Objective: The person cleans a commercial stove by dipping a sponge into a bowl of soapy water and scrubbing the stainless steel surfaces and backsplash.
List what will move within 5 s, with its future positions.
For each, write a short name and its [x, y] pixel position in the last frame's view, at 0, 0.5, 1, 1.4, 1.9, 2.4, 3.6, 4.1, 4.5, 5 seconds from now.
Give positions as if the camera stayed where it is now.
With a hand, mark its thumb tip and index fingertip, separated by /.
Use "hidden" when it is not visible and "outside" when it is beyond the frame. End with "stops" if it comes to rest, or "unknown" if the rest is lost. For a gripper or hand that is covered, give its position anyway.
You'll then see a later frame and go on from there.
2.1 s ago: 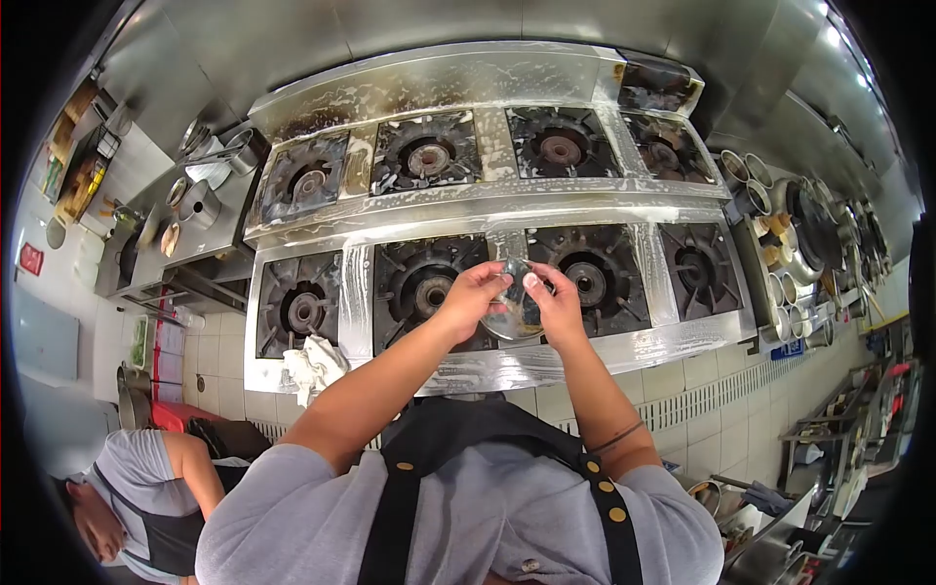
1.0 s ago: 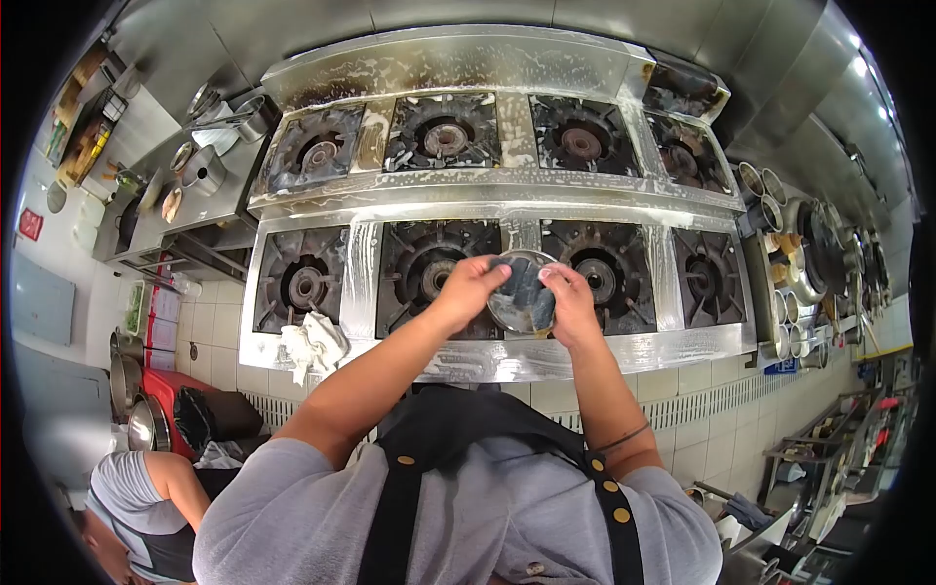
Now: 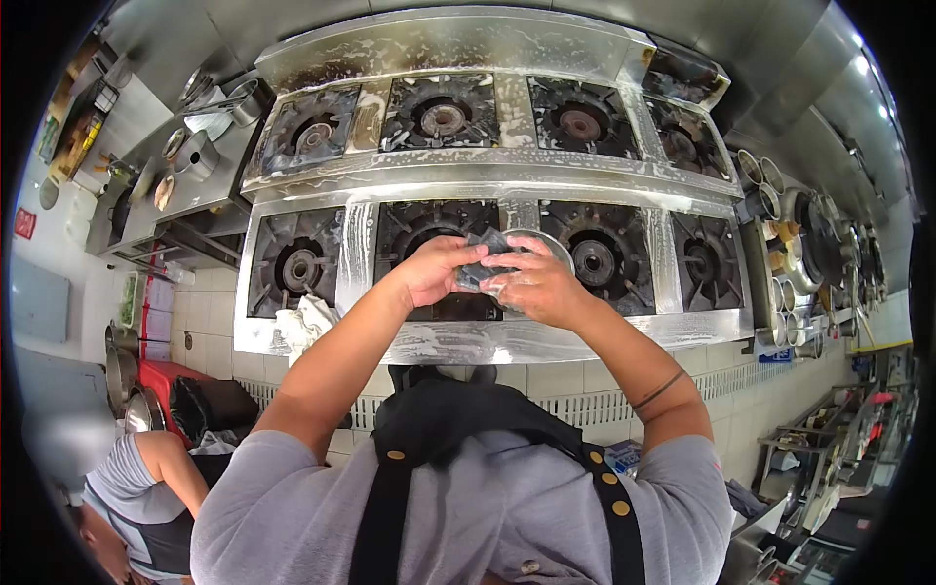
dark scouring pad: [483, 259] [485, 282] [477, 252] [518, 117] [580, 17] [543, 16] [548, 18] [462, 17] [389, 23] [465, 20]
white cloth: [304, 326] [304, 326] [330, 294] [351, 225] [356, 218] stops
left hand: [476, 239]/[489, 249] [460, 274]/[467, 270] [336, 306]/[328, 293] [369, 212]/[359, 215] stops
right hand: [509, 297]/[507, 300] [490, 283]/[487, 271] [492, 242]/[486, 237] [521, 112]/[526, 110] [572, 19]/[578, 15] [538, 20]/[546, 19] [541, 22]/[548, 19] [463, 21]/[460, 13] [390, 33]/[392, 25] [460, 26]/[465, 29]

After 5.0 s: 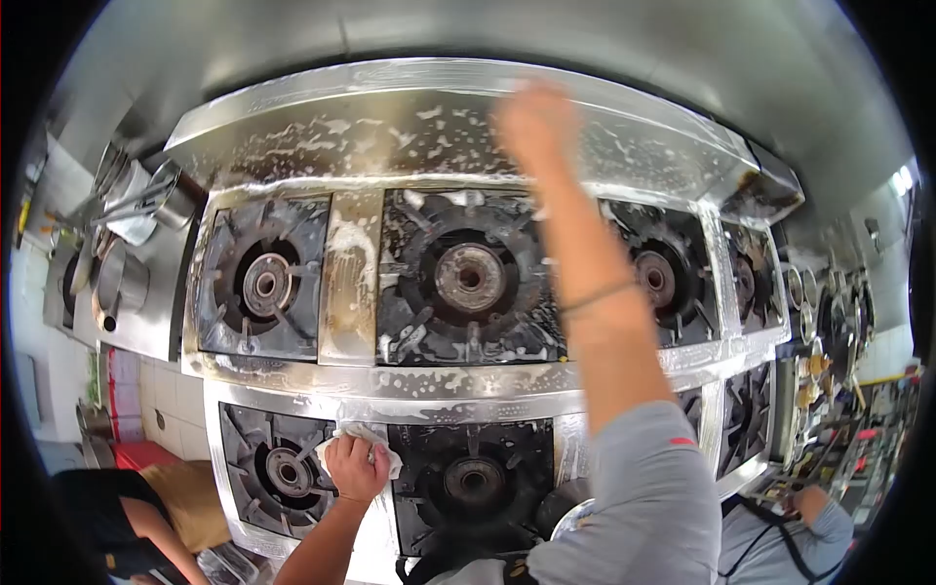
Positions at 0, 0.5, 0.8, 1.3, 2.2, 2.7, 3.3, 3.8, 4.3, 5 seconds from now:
dark scouring pad: [524, 94] [678, 124] [427, 71] [456, 103] [630, 131] [598, 133] [619, 178] [603, 150] [659, 139] [571, 139]
right hand: [514, 105]/[519, 110] [669, 124]/[678, 116] [417, 112]/[403, 86] [445, 130]/[446, 119] [662, 114]/[679, 145] [643, 128]/[652, 164] [617, 138]/[626, 172] [599, 115]/[622, 150] [655, 118]/[680, 140] [591, 124]/[613, 159]

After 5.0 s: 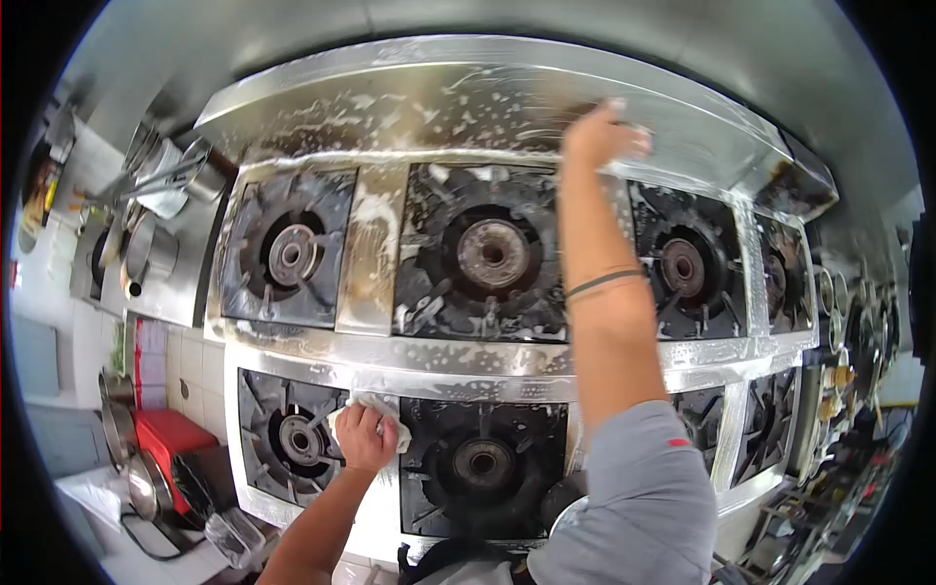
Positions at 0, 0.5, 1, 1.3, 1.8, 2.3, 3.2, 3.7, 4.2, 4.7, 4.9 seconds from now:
dark scouring pad: [597, 117] [567, 100] [581, 109] [440, 83] [458, 97] [568, 107] [630, 126] [623, 127] [607, 124] [541, 106] [597, 112]
right hand: [616, 101]/[640, 139] [582, 82]/[618, 106] [605, 86]/[641, 122] [391, 119]/[453, 74] [474, 125]/[447, 108] [571, 121]/[566, 63] [613, 135]/[652, 134] [600, 137]/[629, 126] [594, 137]/[615, 134] [559, 122]/[574, 122] [592, 128]/[608, 130]

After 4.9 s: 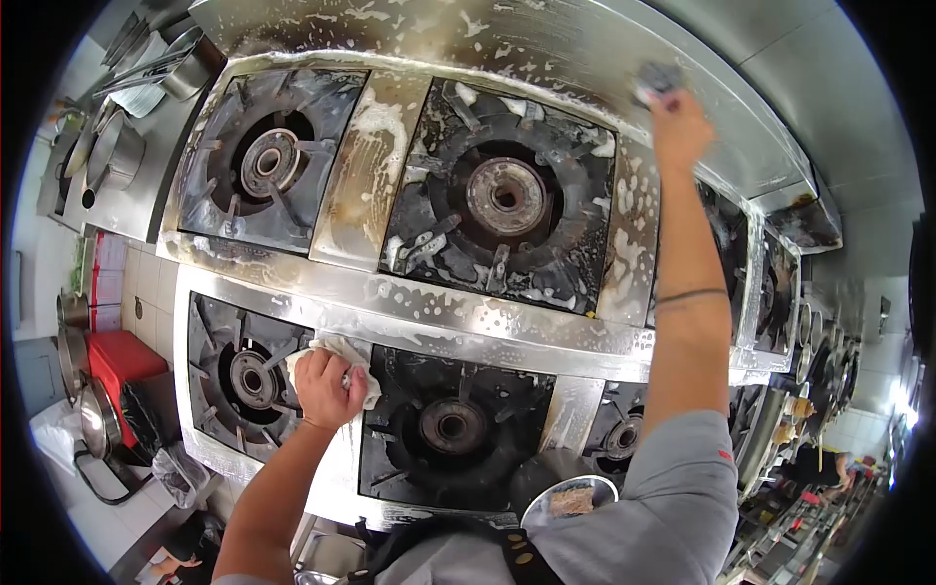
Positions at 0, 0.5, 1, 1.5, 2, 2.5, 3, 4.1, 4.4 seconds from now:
dark scouring pad: [658, 82] [529, 33] [630, 85] [667, 117] [604, 86] [583, 80] [642, 104] [565, 34] [631, 71]
right hand: [648, 96]/[663, 103] [545, 55]/[561, 49] [634, 106]/[646, 107] [654, 124]/[665, 124] [603, 98]/[610, 94] [594, 99]/[606, 97] [637, 119]/[652, 123] [563, 54]/[584, 55] [622, 81]/[638, 87]

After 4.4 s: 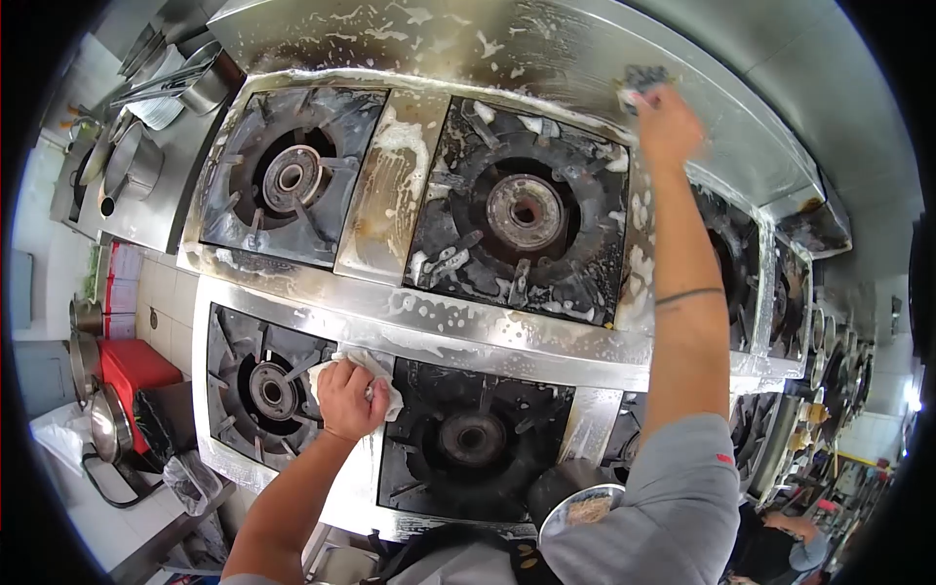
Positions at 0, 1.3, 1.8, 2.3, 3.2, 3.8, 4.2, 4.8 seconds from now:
dark scouring pad: [641, 86] [656, 122] [646, 113] [640, 118] [600, 103] [580, 94] [518, 43] [672, 385]
right hand: [633, 96]/[648, 101] [645, 125]/[659, 133] [643, 127]/[647, 120] [636, 125]/[648, 124] [600, 110]/[608, 106] [586, 104]/[593, 99] [544, 52]/[564, 52] [684, 401]/[709, 376]

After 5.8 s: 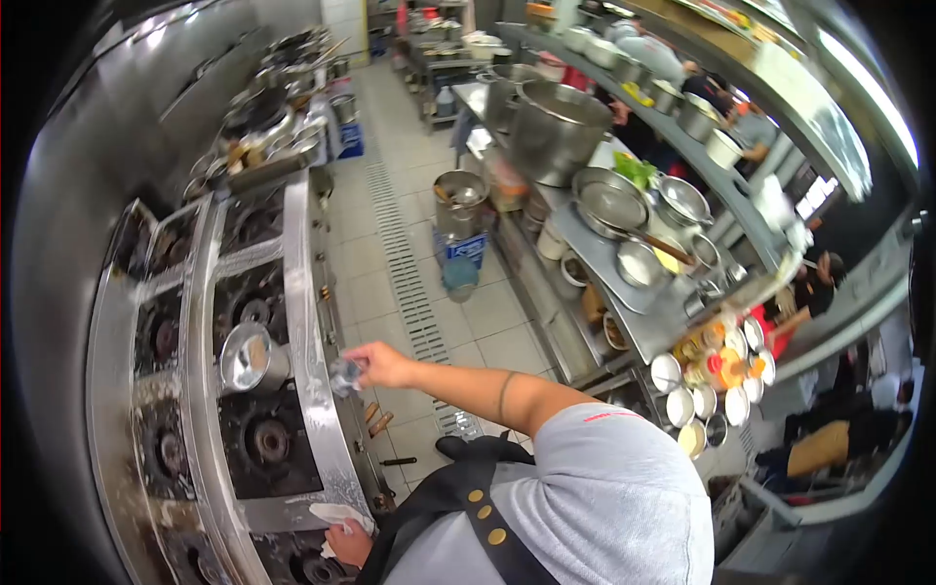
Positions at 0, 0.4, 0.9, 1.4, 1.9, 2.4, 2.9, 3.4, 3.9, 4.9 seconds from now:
dark scouring pad: [345, 374] [466, 436] [487, 512] [461, 561] outside outside hidden [114, 540] [99, 483] [106, 488]
left hand: [347, 521]/[344, 530] [365, 528]/[351, 522] [503, 534]/[494, 516] [461, 574]/[445, 570] outside unknown
right hand: [358, 388]/[341, 361] [469, 447]/[466, 423] [491, 506]/[481, 480] [481, 565]/[462, 540] outside outside unknown

